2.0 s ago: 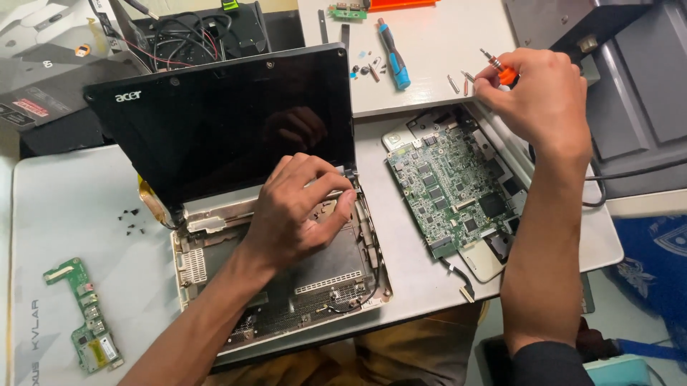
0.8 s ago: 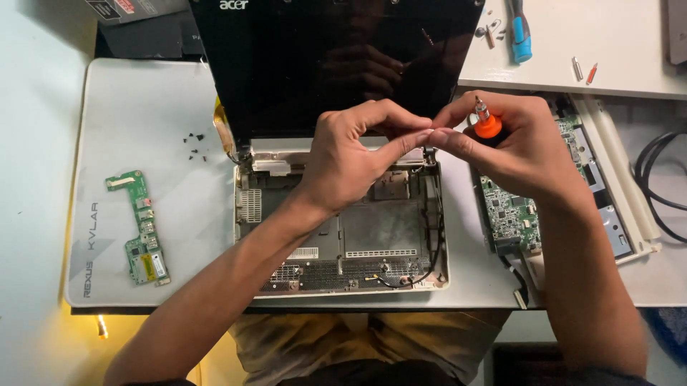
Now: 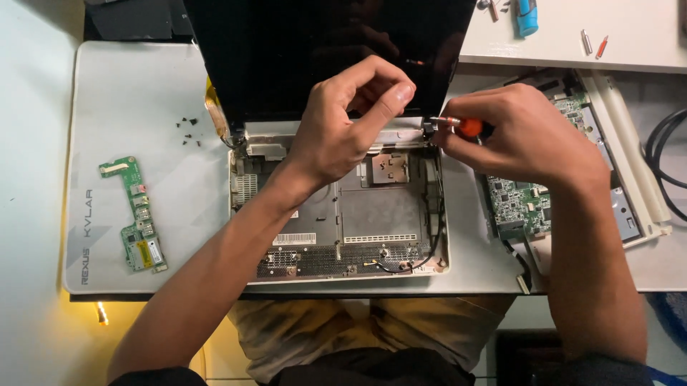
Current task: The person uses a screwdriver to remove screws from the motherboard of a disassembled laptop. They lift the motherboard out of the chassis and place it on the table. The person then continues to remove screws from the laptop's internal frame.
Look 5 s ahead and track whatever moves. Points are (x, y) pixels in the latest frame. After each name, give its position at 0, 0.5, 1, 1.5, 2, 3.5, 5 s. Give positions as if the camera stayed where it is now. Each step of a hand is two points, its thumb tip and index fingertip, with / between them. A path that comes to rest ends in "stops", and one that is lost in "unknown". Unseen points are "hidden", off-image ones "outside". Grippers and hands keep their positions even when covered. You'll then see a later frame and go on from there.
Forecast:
orange and black screwdriver: (468, 127) (454, 135) (445, 146) (441, 153) (603, 64) (605, 84) (456, 145)
small metal screwdriver bit: (601, 47) (601, 47) (601, 47) (601, 47) hidden (524, 82) hidden
thin pointed screwdriver bit: (435, 119) (417, 129) (410, 141) (406, 149) hidden hidden (416, 142)
left hand: (409, 92)/(412, 101) (392, 75)/(407, 110) (389, 74)/(406, 113) (384, 71)/(404, 113) (401, 82)/(413, 120) (416, 105)/(416, 131) (406, 115)/(403, 133)
right hand: (440, 141)/(455, 145) (429, 152)/(439, 153) (423, 148)/(439, 152) (429, 152)/(429, 145) (554, 61)/(571, 62) (537, 85)/(535, 81) (430, 151)/(427, 139)

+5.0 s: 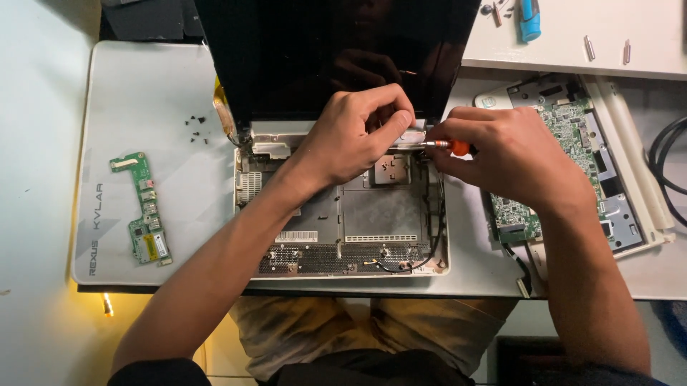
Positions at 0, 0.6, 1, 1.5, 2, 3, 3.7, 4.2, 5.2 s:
orange and black screwdriver: (458, 147) (456, 151) (454, 153) (446, 154) (444, 155) (443, 154) (500, 121) (454, 128) hidden
thin pointed screwdriver bit: (419, 144) (418, 148) (420, 150) (409, 151) (407, 154) (405, 154) (509, 96) (484, 101) (439, 109)
left hand: (409, 115)/(406, 133) (411, 116)/(409, 133) (410, 113)/(409, 129) (412, 117)/(411, 132) (413, 118)/(411, 133) (412, 118)/(413, 133) (436, 134)/(435, 126) (412, 98)/(416, 99) (389, 116)/(389, 127)
right hand: (433, 152)/(430, 141) (432, 155)/(430, 146) (436, 151)/(435, 143) (431, 148)/(444, 146) (434, 143)/(441, 148) (439, 139)/(452, 148) (446, 114)/(447, 135) (452, 111)/(428, 100) (439, 118)/(419, 133)

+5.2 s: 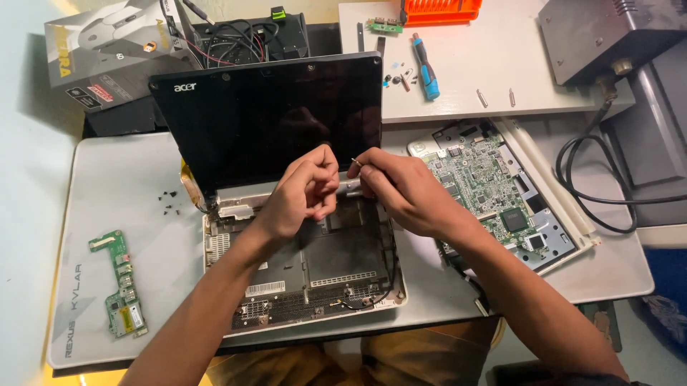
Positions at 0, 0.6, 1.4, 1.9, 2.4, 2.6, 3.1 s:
orange and black screwdriver: hidden hidden hidden (402, 173) (541, 98) (507, 114) (390, 303)
thin pointed screwdriver bit: (355, 162) hidden hidden (354, 167) (498, 90) (493, 89) (471, 87)
left hand: (328, 170)/(330, 179) (353, 172)/(352, 169) (343, 161)/(345, 167) (348, 156)/(351, 159) (337, 190)/(365, 192) (320, 178)/(347, 148) (310, 137)/(306, 114)
right hand: (367, 166)/(356, 180) (361, 173)/(355, 193) (358, 175)/(350, 190) (369, 164)/(365, 159) (511, 85)/(518, 83) (502, 106)/(482, 96) (341, 193)/(362, 198)

